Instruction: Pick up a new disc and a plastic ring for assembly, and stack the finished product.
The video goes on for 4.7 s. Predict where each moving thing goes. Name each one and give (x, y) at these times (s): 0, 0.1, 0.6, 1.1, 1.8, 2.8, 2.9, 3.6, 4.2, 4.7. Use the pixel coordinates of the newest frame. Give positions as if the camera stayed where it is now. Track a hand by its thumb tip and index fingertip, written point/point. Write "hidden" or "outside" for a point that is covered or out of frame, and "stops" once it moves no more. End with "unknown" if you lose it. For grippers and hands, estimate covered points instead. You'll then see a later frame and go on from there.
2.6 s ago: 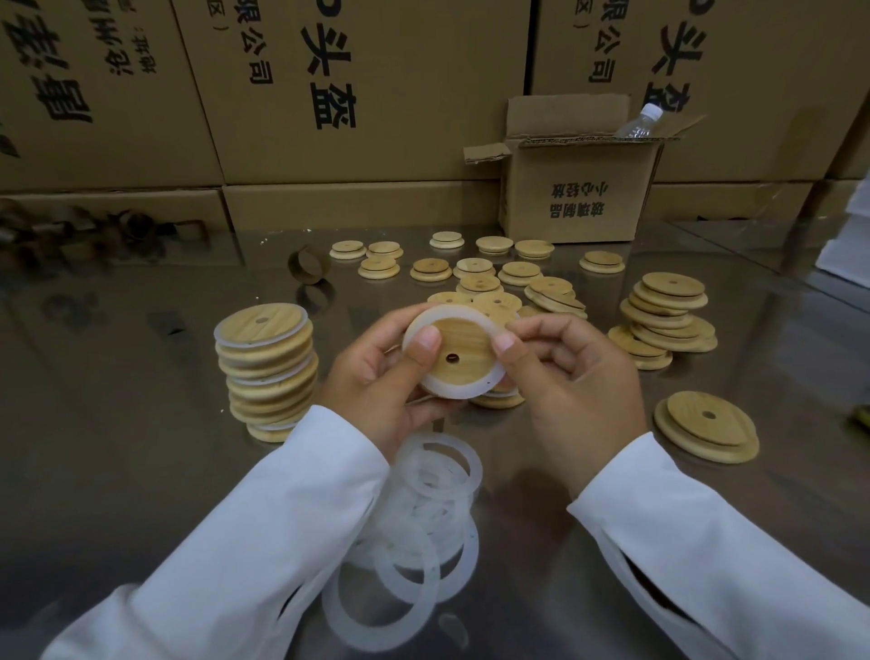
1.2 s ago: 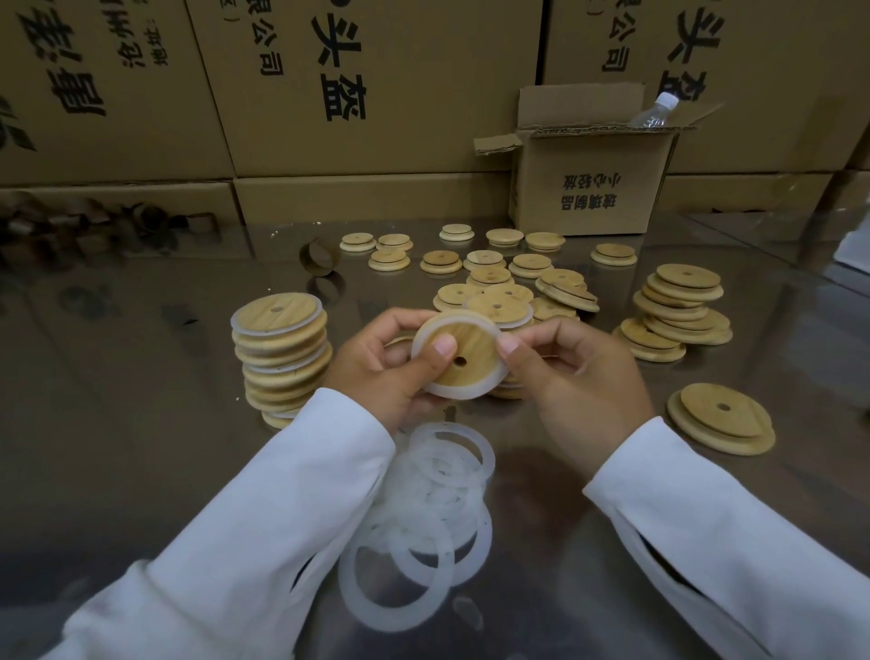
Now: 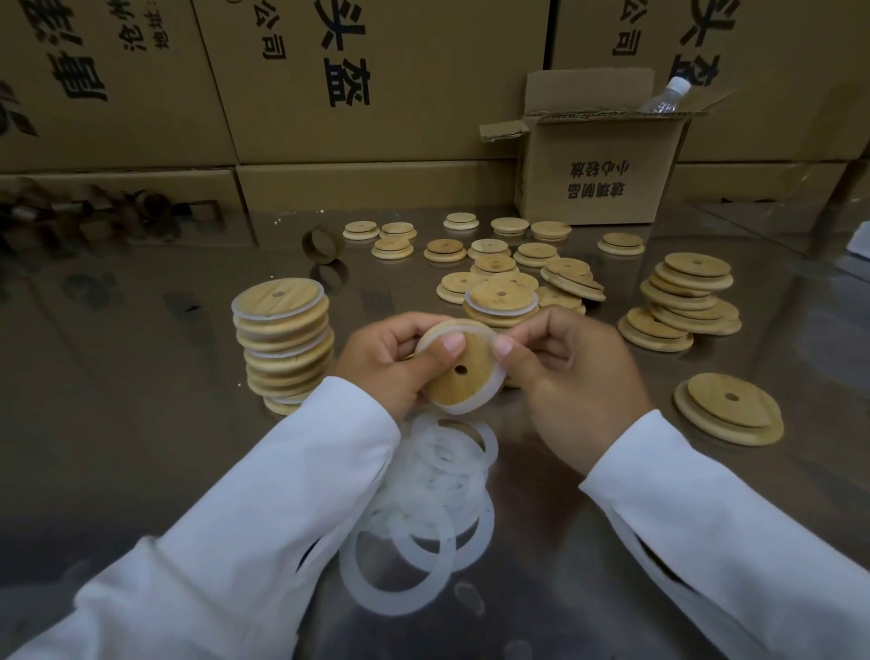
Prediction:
right hand: (488, 334)/(493, 344) (484, 339)/(491, 343) (487, 336)/(498, 346) (481, 356)/(486, 361) (485, 336)/(495, 349) (484, 335)/(488, 344) (494, 331)/(496, 341) (488, 330)/(490, 339) (488, 333)/(483, 334) (492, 337)/(489, 336)

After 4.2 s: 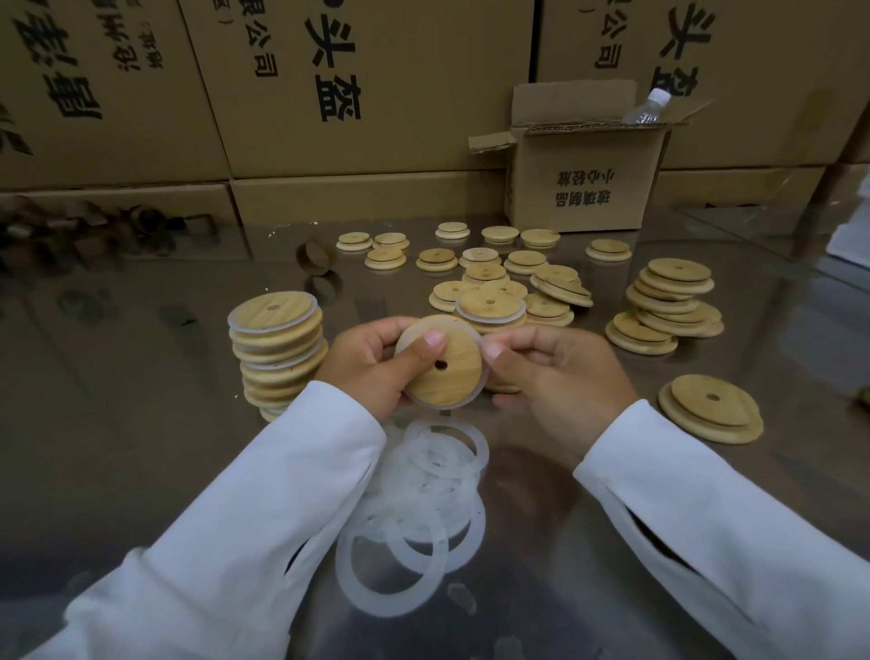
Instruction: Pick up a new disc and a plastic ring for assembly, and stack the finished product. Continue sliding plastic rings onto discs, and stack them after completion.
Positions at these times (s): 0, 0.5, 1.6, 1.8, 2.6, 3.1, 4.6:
round bamboo lid with hole: (442, 362) (448, 369) (577, 339) stops
translucent plastic ring: (443, 363) (448, 369) (578, 340) stops
round bamboo lid with hole: (711, 406) (711, 406) (711, 406) (669, 395) (473, 347) (423, 328) (460, 369)
translucent plastic ring: hidden hidden hidden hidden hidden (443, 444) (459, 366)
left hand: (454, 340)/(457, 341) (456, 348)/(461, 340) (439, 334)/(431, 302) (435, 334)/(432, 305) (453, 340)/(470, 345) (395, 303)/(421, 315) (441, 340)/(462, 337)
right hand: (475, 340)/(471, 342) (480, 344)/(476, 343) (591, 323)/(623, 304) (614, 326)/(652, 295) (450, 393)/(473, 286) (441, 401)/(432, 378) (491, 336)/(484, 344)

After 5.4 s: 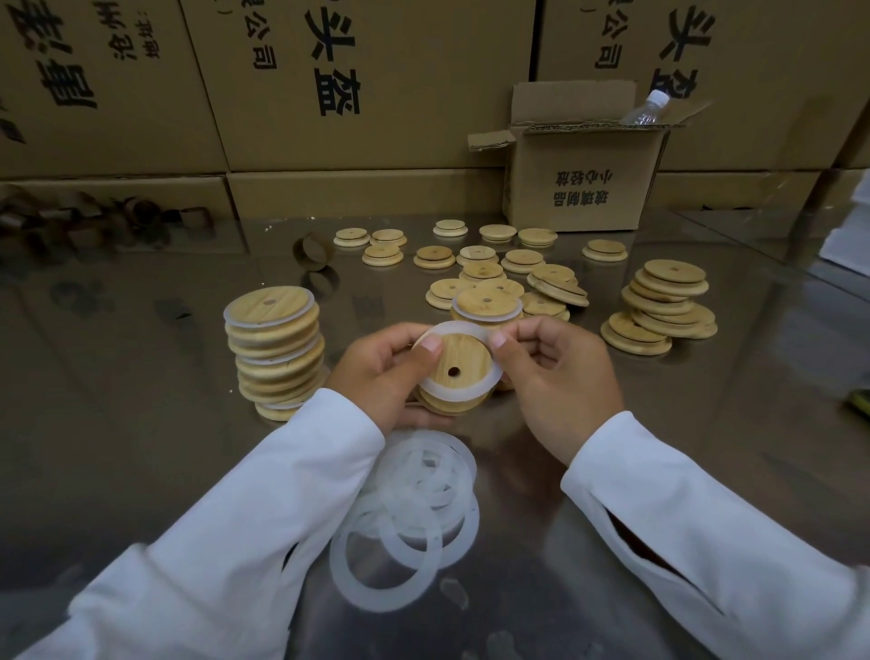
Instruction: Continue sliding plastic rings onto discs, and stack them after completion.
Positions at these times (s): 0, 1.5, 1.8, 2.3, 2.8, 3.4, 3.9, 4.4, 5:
round bamboo lid with hole: (455, 367) (440, 350) (442, 338) (451, 356) (448, 353) (453, 356) (435, 365) (437, 358) (432, 351)
translucent plastic ring: (458, 362) (445, 346) (442, 331) (450, 355) (449, 352) (454, 355) (441, 366) (440, 358) (435, 352)
left hand: (436, 335)/(457, 343) (425, 320)/(441, 316) (421, 318)/(437, 310) (449, 363)/(449, 346) (444, 360)/(446, 342) (461, 366)/(451, 339) (461, 351)/(443, 349) (446, 351)/(446, 343) (429, 343)/(427, 334)
right hand: (485, 327)/(484, 338) (474, 329)/(478, 328) (475, 333)/(475, 343) (483, 334)/(485, 342) (485, 331)/(486, 338) (488, 330)/(490, 341) (478, 345)/(480, 353) (471, 346)/(479, 355) (475, 339)/(476, 349)

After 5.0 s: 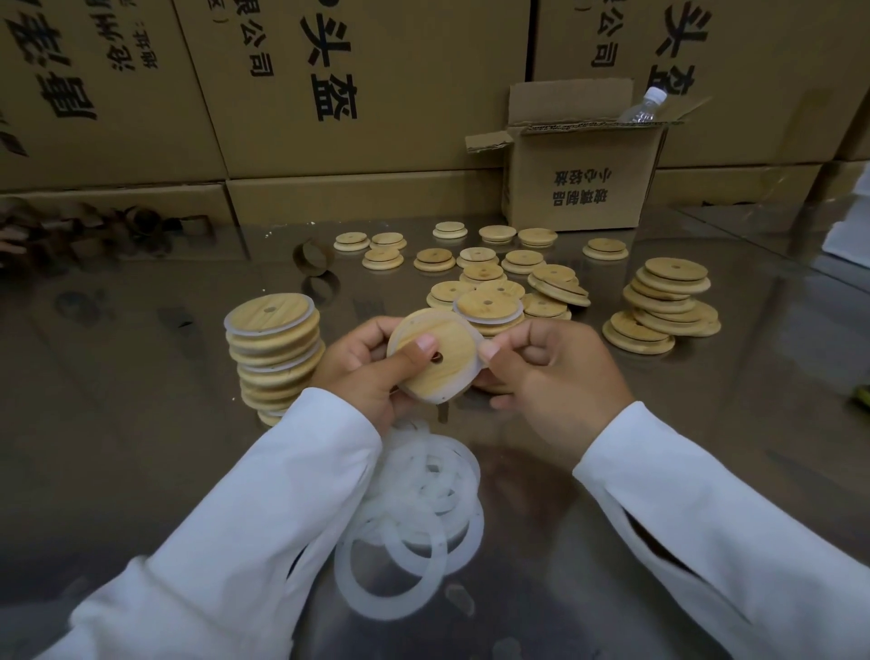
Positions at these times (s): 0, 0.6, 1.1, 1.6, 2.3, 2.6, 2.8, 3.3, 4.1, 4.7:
round bamboo lid with hole: (434, 355) (425, 356) (435, 350) (459, 346) (448, 368) (439, 358) (441, 358) (435, 353) (439, 357) (512, 304)
translucent plastic ring: (436, 357) (426, 358) (437, 352) (462, 346) (451, 369) (440, 358) (441, 358) (435, 353) (440, 358) (512, 305)
left hand: (430, 348)/(428, 338) (415, 343)/(420, 332) (429, 343)/(430, 332) (447, 354)/(447, 331) (450, 365)/(450, 345) (443, 354)/(441, 339) (443, 355)/(441, 342) (429, 345)/(433, 331) (434, 349)/(436, 338) (443, 344)/(452, 330)
right hand: (476, 342)/(478, 353) (464, 357)/(465, 370) (469, 352)/(472, 363) (489, 338)/(494, 351) (481, 350)/(485, 359) (471, 355)/(478, 362) (476, 352)/(477, 364) (470, 357)/(474, 367) (476, 364)/(475, 372) (541, 293)/(537, 294)

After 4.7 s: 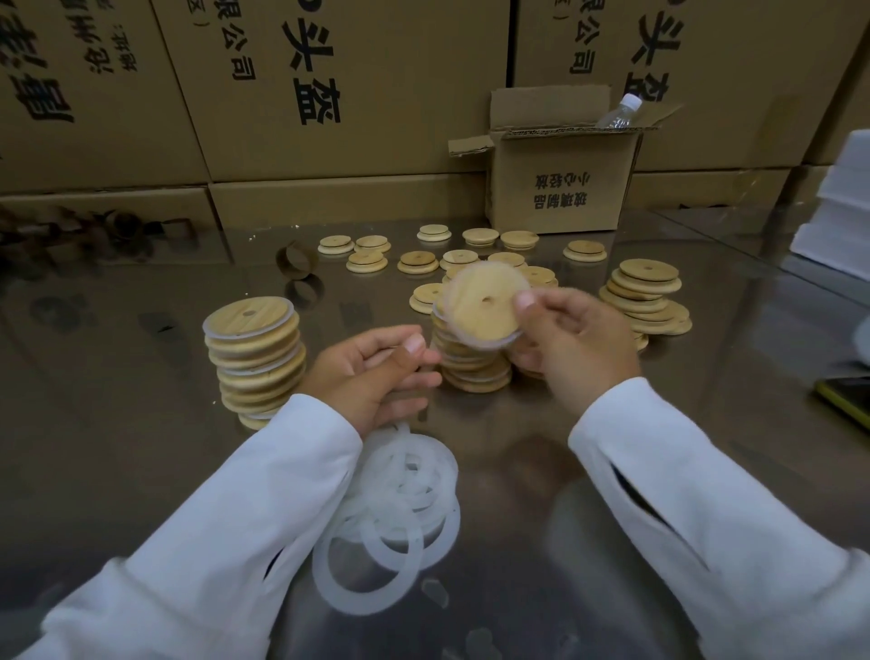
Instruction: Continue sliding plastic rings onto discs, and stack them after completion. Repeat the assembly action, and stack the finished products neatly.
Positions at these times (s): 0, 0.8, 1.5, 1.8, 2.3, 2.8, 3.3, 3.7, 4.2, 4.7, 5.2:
round bamboo lid with hole: (487, 305) (543, 319) stops
translucent plastic ring: (487, 306) (543, 320) stops
round bamboo lid with hole: (647, 272) (647, 271) (556, 234) (420, 348) (368, 335) (411, 354) (423, 357) (422, 348) (415, 341) (426, 360) (419, 344)
translucent plastic ring: hidden hidden hidden hidden (405, 477) (428, 362) (424, 355) (427, 347) (417, 338) (429, 359) (425, 344)
left hand: (419, 345)/(430, 332) (418, 347)/(432, 341) (399, 327)/(423, 340) (399, 331)/(419, 342) (368, 308)/(377, 310) (393, 309)/(422, 325) (414, 334)/(441, 326) (411, 331)/(433, 314) (403, 326)/(420, 317) (414, 345)/(430, 339) (404, 331)/(412, 319)
right hand: (516, 294)/(512, 296) (628, 258)/(647, 237) (513, 258)/(557, 190) (386, 402)/(406, 297) (391, 451)/(386, 430) (447, 340)/(454, 334) (453, 333)/(453, 336) (459, 322)/(458, 330) (450, 330)/(467, 315) (456, 329)/(458, 342) (459, 321)/(460, 327)

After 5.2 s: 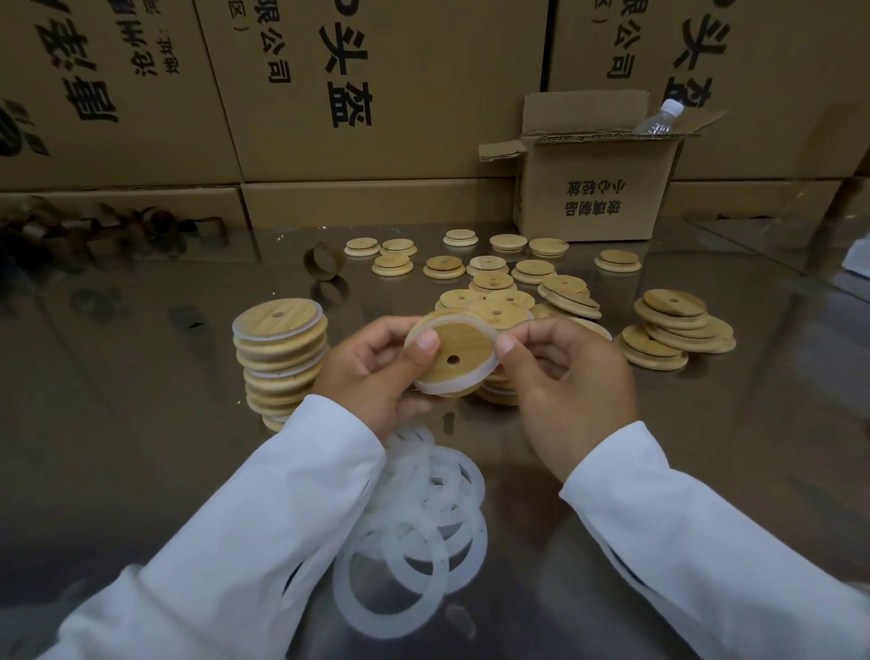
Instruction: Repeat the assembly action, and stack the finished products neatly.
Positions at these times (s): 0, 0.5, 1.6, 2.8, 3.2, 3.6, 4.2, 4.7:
round bamboo lid with hole: (453, 355) (457, 369) (458, 373) (454, 375) (444, 371) (440, 366) stops
translucent plastic ring: (455, 354) (455, 369) (458, 373) (454, 376) (446, 371) (442, 367) stops
left hand: (435, 340)/(443, 327) (453, 377)/(452, 335) (455, 364)/(448, 347) (442, 351)/(445, 340) (431, 344)/(440, 332) (430, 345)/(438, 329) (418, 336)/(428, 322) (425, 337)/(433, 324)
right hand: (492, 331)/(494, 337) (489, 342)/(485, 348) (483, 343)/(491, 354) (479, 345)/(486, 358) (476, 348)/(480, 354) (476, 347)/(477, 354) (471, 351)/(474, 362) (474, 352)/(474, 363)

